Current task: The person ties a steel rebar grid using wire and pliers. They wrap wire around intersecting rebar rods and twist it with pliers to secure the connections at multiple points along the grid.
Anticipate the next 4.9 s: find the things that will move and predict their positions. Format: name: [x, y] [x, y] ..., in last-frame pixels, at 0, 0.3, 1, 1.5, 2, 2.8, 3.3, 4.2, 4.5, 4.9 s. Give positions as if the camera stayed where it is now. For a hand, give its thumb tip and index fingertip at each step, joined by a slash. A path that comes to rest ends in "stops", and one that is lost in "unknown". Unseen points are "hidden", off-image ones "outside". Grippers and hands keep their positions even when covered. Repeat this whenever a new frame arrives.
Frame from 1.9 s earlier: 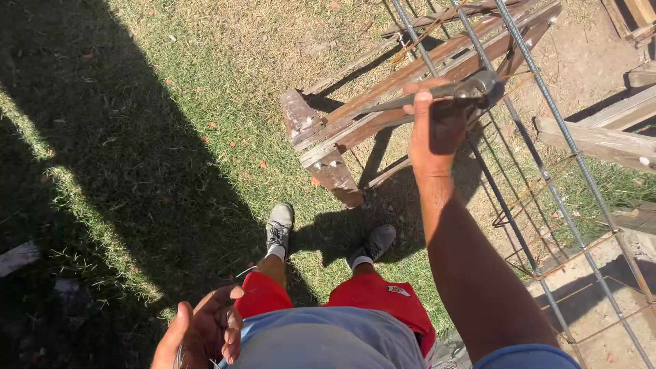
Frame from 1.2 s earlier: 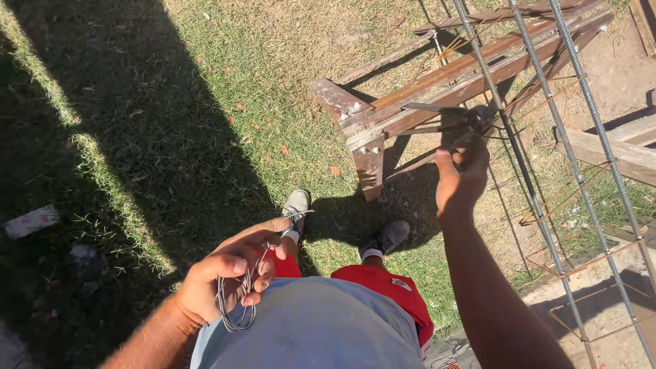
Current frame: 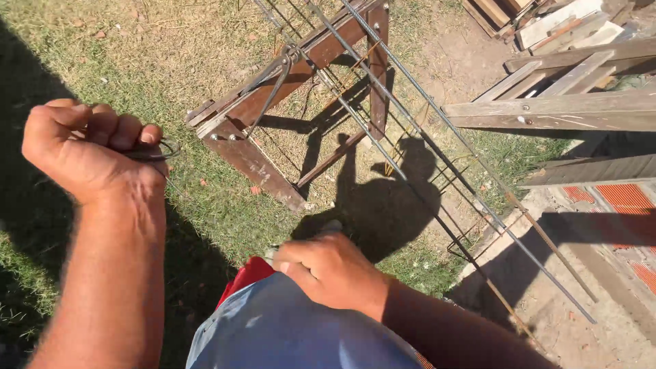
coil of tie wire: [156, 151] [243, 238] [305, 194] [327, 179] [320, 153] [315, 157] [314, 159] [308, 141] [308, 140] [303, 143]
left hand: [83, 128]/[75, 140] [239, 237]/[246, 201] [382, 192]/[366, 181] [374, 178]/[368, 174] [365, 171]/[363, 169] [370, 161]/[362, 159] [366, 160]/[369, 135] [361, 147]/[364, 141] stops
right hand: [281, 264]/[280, 272] [294, 287]/[297, 293] [437, 109]/[439, 92] [422, 108]/[417, 111] [424, 106]/[419, 114] [393, 139]/[391, 135] [376, 158]/[380, 155] [364, 157]/[381, 158] [364, 157]/[380, 157] [362, 159]/[374, 167]

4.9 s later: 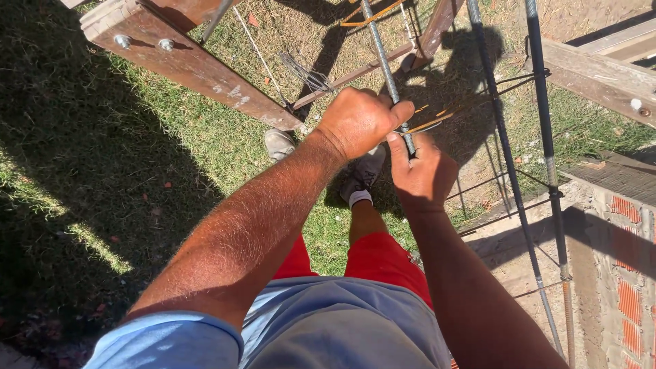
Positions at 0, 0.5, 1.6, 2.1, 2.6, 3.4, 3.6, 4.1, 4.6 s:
coil of tie wire: [305, 74] [304, 74] [298, 84] [307, 268] [256, 349] hidden hidden hidden hidden
left hand: [394, 117]/[402, 109] [383, 119]/[387, 117] [399, 136]/[410, 100] [345, 191]/[369, 169] [325, 305]/[380, 303] [316, 202]/[325, 192] [331, 187]/[343, 166] [363, 159]/[382, 139] [400, 142]/[397, 134]
right hand: [394, 132]/[407, 147] [383, 140]/[398, 150] [419, 138]/[415, 137] [431, 148]/[419, 133] [437, 305]/[412, 301] [441, 130]/[438, 115] [439, 129]/[443, 122] stops

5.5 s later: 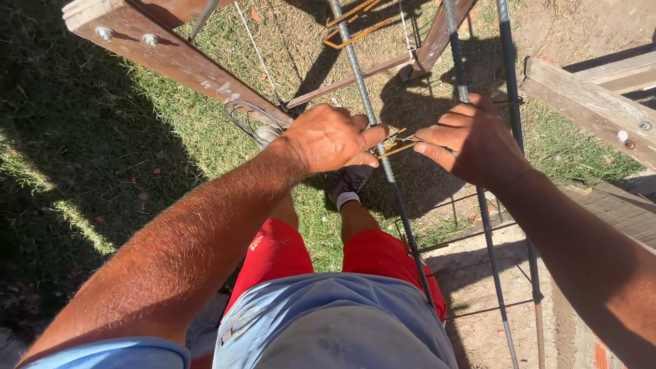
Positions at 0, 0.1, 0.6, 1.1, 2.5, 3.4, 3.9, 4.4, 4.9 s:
coil of tie wire: [253, 122] [253, 122] [247, 135] [257, 151] [277, 90] [279, 69] [273, 81] [269, 83] [263, 79]
left hand: [380, 166]/[377, 131] [379, 167]/[384, 127] [381, 166]/[388, 122] [380, 161]/[389, 121] [380, 165]/[370, 132] [383, 164]/[368, 130] [373, 162]/[365, 135] [372, 146]/[362, 130] [373, 138]/[372, 127]
right hand: [418, 146]/[422, 141] [414, 145]/[416, 136] [417, 150]/[405, 142] [395, 141]/[391, 139] [404, 143]/[402, 143] [412, 157]/[418, 158] [364, 170]/[362, 184] [352, 166]/[332, 181] [356, 165]/[340, 174]

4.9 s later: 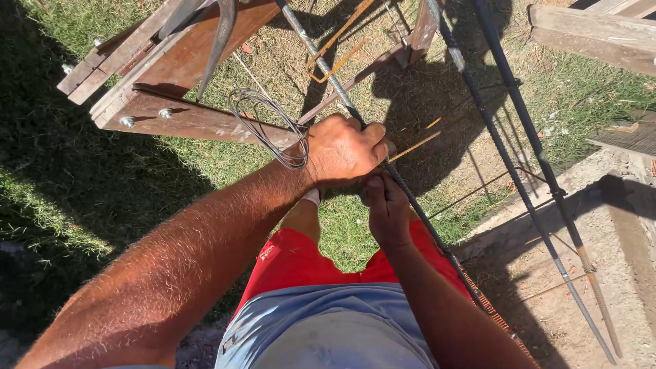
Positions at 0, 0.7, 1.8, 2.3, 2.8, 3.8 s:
coil of tie wire: [269, 127] [265, 122] [269, 122] [270, 123] [273, 126] [269, 164]
left hand: [385, 153]/[381, 143] [382, 155]/[379, 149] [385, 160]/[379, 158] [384, 154]/[377, 155] [392, 155]/[368, 160] [377, 155]/[380, 133]
right hand: [375, 178]/[361, 189] [378, 173]/[379, 182] [389, 164]/[379, 175] [400, 170]/[402, 161] [386, 187]/[393, 165] [397, 163]/[385, 164]

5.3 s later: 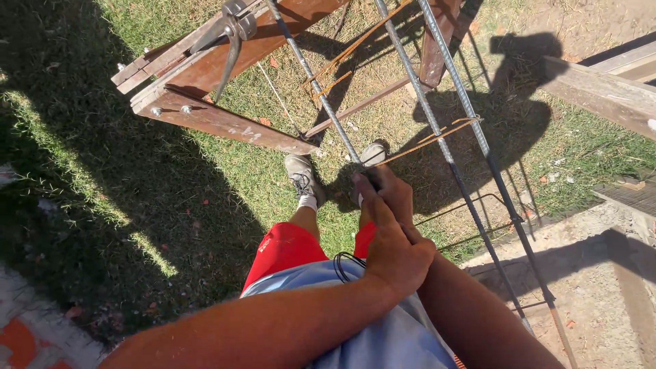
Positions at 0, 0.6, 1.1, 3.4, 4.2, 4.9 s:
long steel pliers: [228, 39] [228, 39] [228, 39] outside [306, 248] [319, 238]
coil of tie wire: [348, 266] [316, 266] [382, 267] stops
left hand: [419, 235]/[373, 194] [352, 211]/[362, 220] [359, 179]/[352, 187] [342, 162]/[365, 168] [351, 181]/[361, 171] [356, 169]/[363, 171]
right hand: [356, 176]/[366, 174] [358, 196]/[359, 192] [372, 191]/[365, 199] outside [309, 217]/[295, 233] [332, 200]/[320, 221]

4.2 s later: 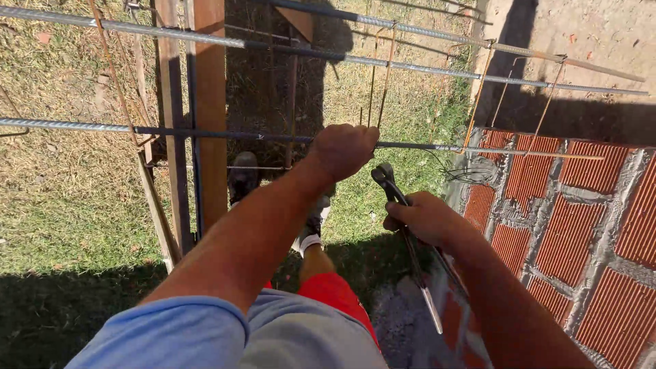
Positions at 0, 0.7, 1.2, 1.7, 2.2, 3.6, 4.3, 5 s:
long steel pliers: [410, 225] [414, 213] [418, 213] [424, 206] [428, 205] [424, 204] [418, 207] [404, 213]
right hand: [384, 208]/[388, 227] [383, 182]/[394, 201] [387, 180]/[397, 200] [393, 179]/[404, 200] [398, 180]/[408, 197] [392, 181]/[404, 193] [380, 184]/[390, 196] [376, 178]/[375, 189]

